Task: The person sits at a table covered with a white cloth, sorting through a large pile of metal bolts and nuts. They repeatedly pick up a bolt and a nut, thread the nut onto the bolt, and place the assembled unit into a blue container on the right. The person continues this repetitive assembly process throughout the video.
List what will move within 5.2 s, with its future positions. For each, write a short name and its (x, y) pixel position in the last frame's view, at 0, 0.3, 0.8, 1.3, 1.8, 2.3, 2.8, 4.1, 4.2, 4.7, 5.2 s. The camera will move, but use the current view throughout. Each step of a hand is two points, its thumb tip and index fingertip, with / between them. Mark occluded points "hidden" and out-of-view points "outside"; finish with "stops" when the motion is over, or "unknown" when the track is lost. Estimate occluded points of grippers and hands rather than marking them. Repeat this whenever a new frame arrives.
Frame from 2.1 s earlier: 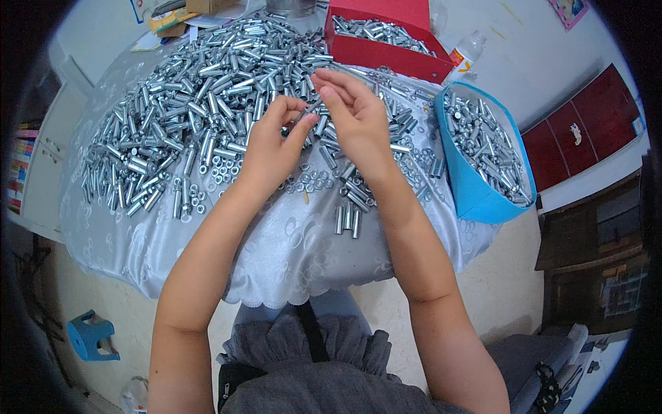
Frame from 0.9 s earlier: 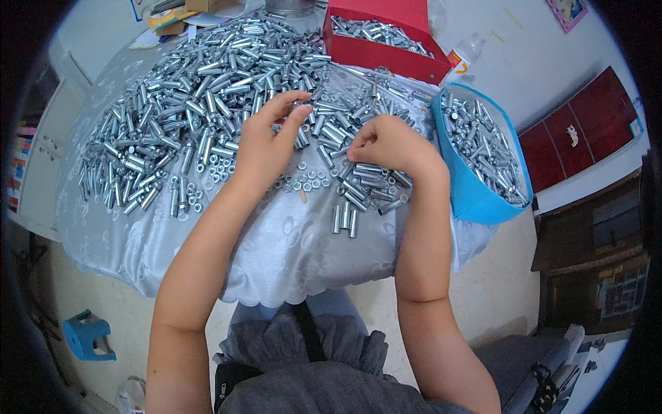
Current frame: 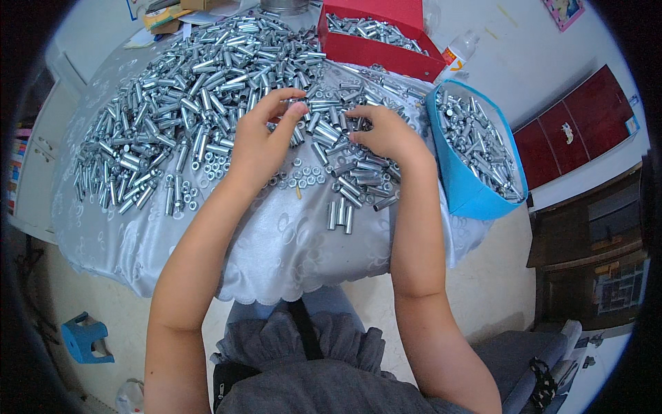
silver expansion bolt: (296, 101) (295, 101) (292, 101) (291, 101) (280, 103) (278, 111) (272, 110) (285, 96) (280, 96) (281, 106) (300, 111)
left hand: (302, 109)/(302, 97) (303, 109)/(303, 98) (302, 108)/(302, 97) (300, 107)/(300, 97) (286, 97)/(289, 94) (272, 94)/(278, 99) (263, 90)/(273, 100) (274, 83)/(294, 91) (267, 83)/(283, 87) (279, 91)/(293, 99) (297, 101)/(290, 117)
right hand: (354, 135)/(349, 114) (342, 138)/(357, 120) (335, 139)/(332, 122) (343, 123)/(336, 117) (331, 112)/(331, 108) (295, 123)/(293, 109) (292, 123)/(294, 113) (329, 92)/(328, 89) (332, 111)/(332, 104) (322, 115)/(326, 112) (311, 104)/(310, 105)

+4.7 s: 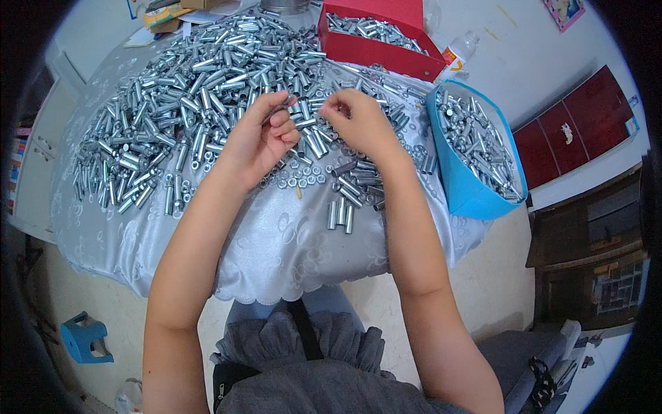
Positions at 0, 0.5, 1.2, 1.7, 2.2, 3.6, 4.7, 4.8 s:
silver expansion bolt: (281, 106) (300, 110) (297, 111) (294, 112) (290, 117) (287, 122) (279, 118) (279, 116)
left hand: (280, 91)/(293, 98) (298, 100)/(290, 117) (297, 99)/(289, 116) (294, 97)/(290, 115) (296, 96)/(298, 112) (292, 107)/(298, 118) (280, 98)/(287, 112) (278, 97)/(285, 112)
right hand: (322, 115)/(326, 111) (312, 104)/(311, 104) (309, 108)/(309, 111) (309, 105)/(308, 106) (302, 114)/(302, 106) (325, 116)/(332, 112) (295, 116)/(294, 107) (295, 115)/(294, 105)

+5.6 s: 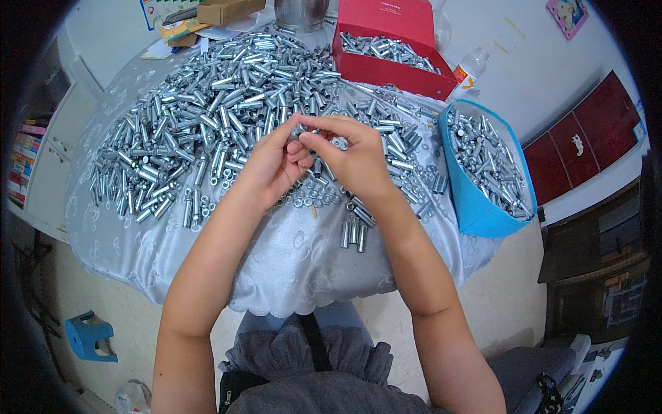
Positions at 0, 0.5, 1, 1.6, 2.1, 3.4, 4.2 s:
silver expansion bolt: (296, 132) (297, 134) (301, 138) (306, 142) (306, 141) (305, 145) (307, 128)
silver hex nut: (301, 129) (304, 132) (308, 135) (314, 140) (312, 140) (310, 142) hidden
left hand: (294, 115)/(307, 129) (296, 118)/(305, 126) (298, 122)/(306, 131) (305, 125)/(310, 136) (305, 125)/(310, 136) (307, 127)/(315, 139) (302, 118)/(305, 122)
right hand: (307, 140)/(305, 123) (312, 145)/(315, 130) (318, 147)/(322, 137) (324, 151)/(320, 127) (322, 148)/(323, 129) (315, 153)/(319, 138) (310, 130)/(318, 164)

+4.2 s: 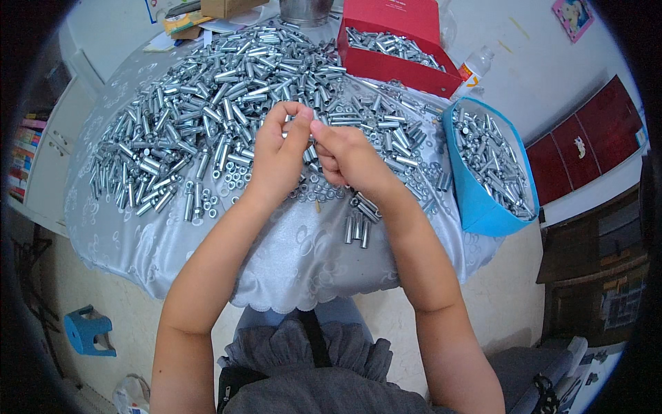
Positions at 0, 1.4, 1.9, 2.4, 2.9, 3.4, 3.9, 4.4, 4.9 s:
silver metal sleeve: hidden hidden (314, 156) (317, 126) (323, 126) (325, 135) (324, 134) (296, 111) hidden
silver expansion bolt: hidden hidden hidden hidden hidden (334, 122) (323, 124) (301, 107) (313, 130)
left hand: (307, 111)/(309, 115) (333, 155)/(320, 136) (322, 162)/(311, 153) (320, 135)/(321, 123) (325, 138)/(321, 122) (333, 146)/(315, 113) (330, 145)/(313, 110) (306, 111)/(299, 107) (311, 112)/(315, 128)
right hand: (315, 123)/(322, 158) (408, 86)/(399, 98) (401, 100)/(398, 108) (370, 134)/(377, 130) (378, 116)/(385, 112) (343, 110)/(346, 103) (331, 123)/(334, 115) (320, 138)/(326, 135) (320, 130)/(323, 123)

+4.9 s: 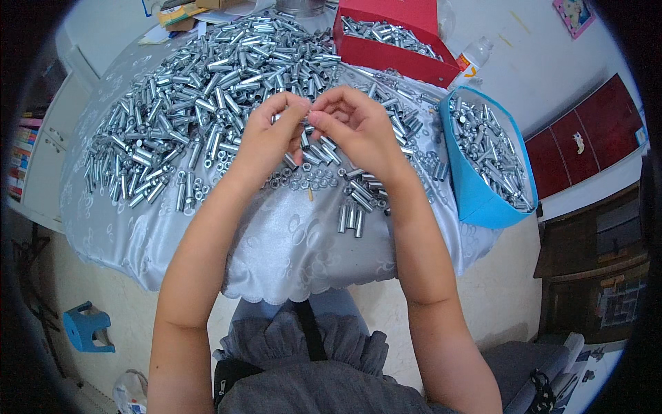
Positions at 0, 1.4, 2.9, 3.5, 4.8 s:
right hand: (313, 117)/(316, 110) (321, 113)/(320, 109) (321, 146)/(320, 135) (321, 114)/(319, 111) (318, 113)/(316, 112)

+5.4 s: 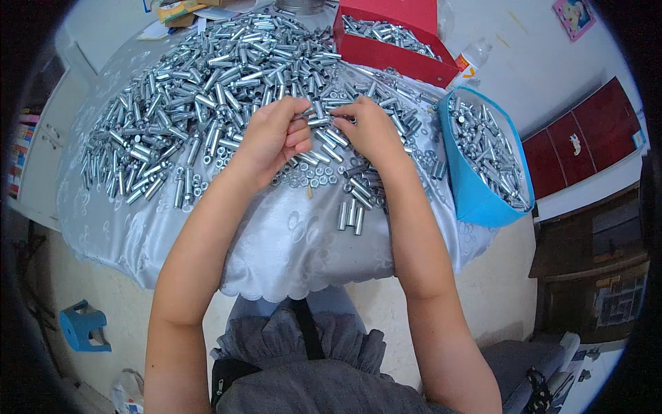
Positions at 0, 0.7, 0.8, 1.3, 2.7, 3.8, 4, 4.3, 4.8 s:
silver hex nut: hidden hidden hidden hidden (331, 104) (313, 112) stops
left hand: (306, 101)/(298, 115) (303, 102)/(297, 114) (304, 103)/(298, 114) (300, 103)/(295, 115) (306, 103)/(310, 117) (288, 88)/(297, 110) stops
right hand: (337, 122)/(338, 114) (316, 110)/(316, 117) (314, 110)/(314, 117) (310, 113)/(312, 110) (331, 111)/(336, 107) (308, 128)/(314, 128) (310, 119)/(313, 109) (309, 128)/(312, 110) (307, 132)/(310, 113)

